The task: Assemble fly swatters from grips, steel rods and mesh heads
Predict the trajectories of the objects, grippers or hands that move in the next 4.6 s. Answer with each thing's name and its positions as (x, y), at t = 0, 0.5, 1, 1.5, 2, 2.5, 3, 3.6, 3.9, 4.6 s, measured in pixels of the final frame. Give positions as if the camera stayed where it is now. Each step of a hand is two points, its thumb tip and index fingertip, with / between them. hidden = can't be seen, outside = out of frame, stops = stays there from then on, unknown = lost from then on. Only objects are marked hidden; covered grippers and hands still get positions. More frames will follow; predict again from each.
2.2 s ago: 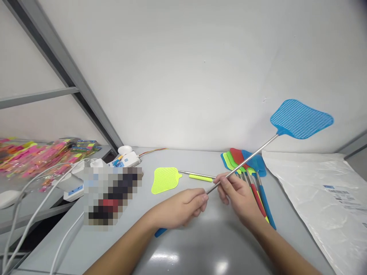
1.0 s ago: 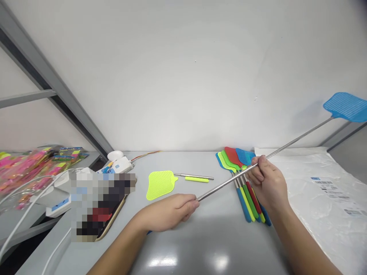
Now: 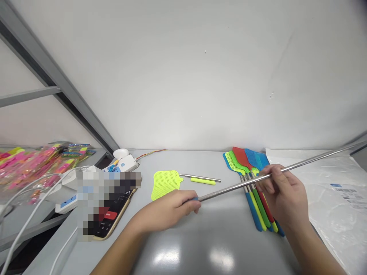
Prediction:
blue telescopic fly swatter: (275, 173) (272, 177) (272, 179) (274, 186) (280, 204) (272, 190) (255, 190) (227, 189) (227, 187) (213, 170)
left hand: (199, 200)/(197, 215) (195, 199)/(194, 211) (208, 204)/(207, 218) (199, 202)/(198, 217) (210, 216)/(209, 233) (209, 207)/(207, 224) (206, 205)/(206, 223) (206, 200)/(205, 221) (209, 198)/(207, 221) (216, 179)/(222, 188)
right hand: (275, 167)/(266, 173) (286, 164)/(275, 176) (231, 188)/(215, 183) (284, 165)/(259, 160) (229, 188)/(203, 186) (250, 173)/(226, 174) (243, 175)/(218, 172) (241, 180)/(219, 171) (242, 174)/(235, 171) (230, 215)/(226, 202)

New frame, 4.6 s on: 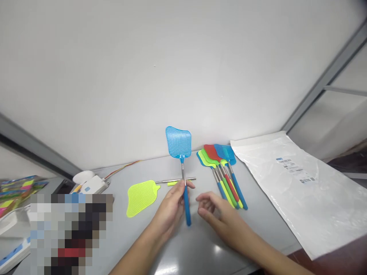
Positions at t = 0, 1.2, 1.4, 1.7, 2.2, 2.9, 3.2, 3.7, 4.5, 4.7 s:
blue telescopic fly swatter: (183, 173) (231, 171) stops
telescopic steel rod: (175, 180) (175, 180) (175, 180) (175, 180) (175, 180) (173, 173) (171, 175) (185, 175) (195, 159) (192, 162)
neon yellow handle grip: (174, 184) (174, 184) (174, 184) (174, 184) (174, 184) (178, 181) (178, 186) (173, 189) (187, 193) (187, 195)
left hand: (184, 181)/(191, 187) (240, 213)/(232, 178) unknown
right hand: (198, 209)/(196, 199) (235, 182)/(235, 175) (235, 184)/(233, 174) (239, 187)/(235, 176) (179, 188)/(180, 183) (172, 186)/(178, 191) (167, 191)/(175, 194) (167, 194)/(180, 185) (189, 157)/(189, 177) (184, 160)/(186, 179)

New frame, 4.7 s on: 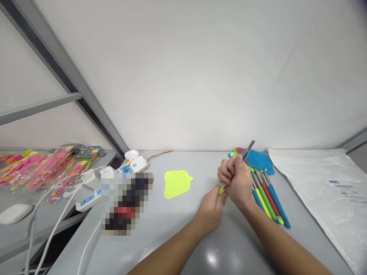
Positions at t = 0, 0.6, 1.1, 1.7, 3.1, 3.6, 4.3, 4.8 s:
telescopic steel rod: (243, 159) (227, 171) (226, 176) (225, 178) (253, 168) (245, 172) (232, 180) (230, 176)
neon yellow handle grip: (222, 191) (219, 190) (220, 191) (219, 194) (234, 191) (225, 189) (217, 191) (220, 202)
left hand: (225, 191)/(225, 201) (224, 190)/(225, 199) (226, 190)/(226, 198) (224, 191)/(230, 195) (226, 206)/(220, 211) (210, 180)/(218, 201) (208, 183)/(220, 196) (221, 186)/(228, 207)
right hand: (238, 155)/(234, 174) (225, 157)/(220, 164) (222, 160)/(227, 181) (219, 169)/(223, 185) (261, 145)/(260, 161) (256, 151)/(251, 171) (235, 165)/(235, 184) (230, 155)/(230, 172)

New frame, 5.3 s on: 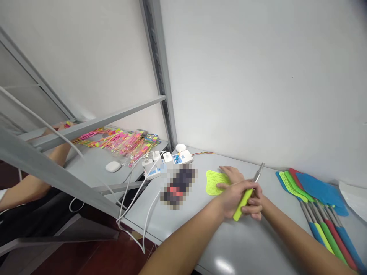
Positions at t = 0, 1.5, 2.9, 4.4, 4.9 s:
neon yellow mesh swatter head: (217, 183) (292, 175) (277, 176) (311, 144) (242, 150)
telescopic steel rod: (256, 176) (271, 196) (263, 197) (297, 195) (279, 191)
neon yellow handle grip: (243, 204) (252, 223) (245, 224) (287, 246) (339, 262)
left hand: (258, 185)/(256, 195) (270, 196)/(273, 211) (264, 194)/(262, 209) (291, 214)/(297, 239) (273, 194)/(276, 207)
right hand: (231, 165)/(228, 164) (308, 172)/(297, 169) (288, 175)/(279, 176) (305, 182)/(289, 180) (284, 195)/(279, 210)

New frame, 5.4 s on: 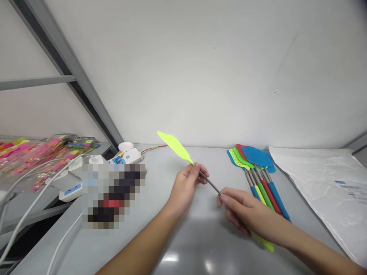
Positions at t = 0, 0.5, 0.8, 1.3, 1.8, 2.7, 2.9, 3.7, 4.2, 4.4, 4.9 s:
neon yellow mesh swatter head: (175, 145) (171, 149) (151, 134) (147, 137) (126, 128) (72, 97) (41, 97) outside outside (5, 54) (44, 90)
telescopic steel rod: (210, 183) (209, 181) (203, 174) (212, 181) (204, 176) (202, 173) (191, 171) (142, 144) (152, 156) (144, 153) (162, 162)
neon yellow handle grip: (259, 237) (256, 210) (264, 213) (293, 233) (296, 234) (344, 261) (338, 258) (285, 225) (284, 230) (282, 234) (283, 230)
left hand: (199, 165)/(207, 174) (214, 178)/(224, 189) (193, 164)/(205, 174) (189, 162)/(200, 170) (217, 181)/(218, 193) (185, 157)/(196, 167) (221, 180)/(229, 189) (206, 168)/(210, 183) (223, 184)/(218, 203) (243, 201)/(229, 217) (225, 185)/(219, 204)
right hand: (223, 194)/(223, 211) (227, 192)/(245, 210) (234, 197)/(257, 215) (261, 216)/(288, 235) (263, 218)/(279, 236) (304, 241)/(308, 248) (300, 240)/(300, 244) (266, 216)/(262, 217) (263, 223)/(259, 221) (261, 226)/(256, 223) (264, 223)/(259, 219)

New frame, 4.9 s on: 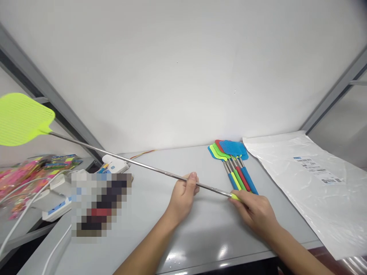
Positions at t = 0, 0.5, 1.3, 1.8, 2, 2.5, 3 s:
neon yellow mesh swatter head: (23, 119) (40, 130) (89, 146) (127, 153) (150, 162) (154, 154) (187, 161)
telescopic steel rod: (142, 165) (158, 170) (174, 177) (190, 179) (202, 184) (203, 179) (216, 185)
neon yellow handle grip: (247, 202) (247, 203) (242, 204) (245, 202) (246, 202) (244, 200) (237, 202)
left hand: (196, 175)/(194, 192) (177, 170)/(181, 187) (204, 180)/(202, 197) (183, 170)/(187, 187) (204, 179)/(205, 198) (150, 161)/(161, 156) (191, 167)/(197, 171)
right hand: (233, 200)/(231, 198) (232, 200)/(230, 199) (229, 201)/(228, 200) (231, 198)/(230, 197) (230, 199)/(229, 198) (231, 197)/(229, 196) (225, 195)/(225, 203)

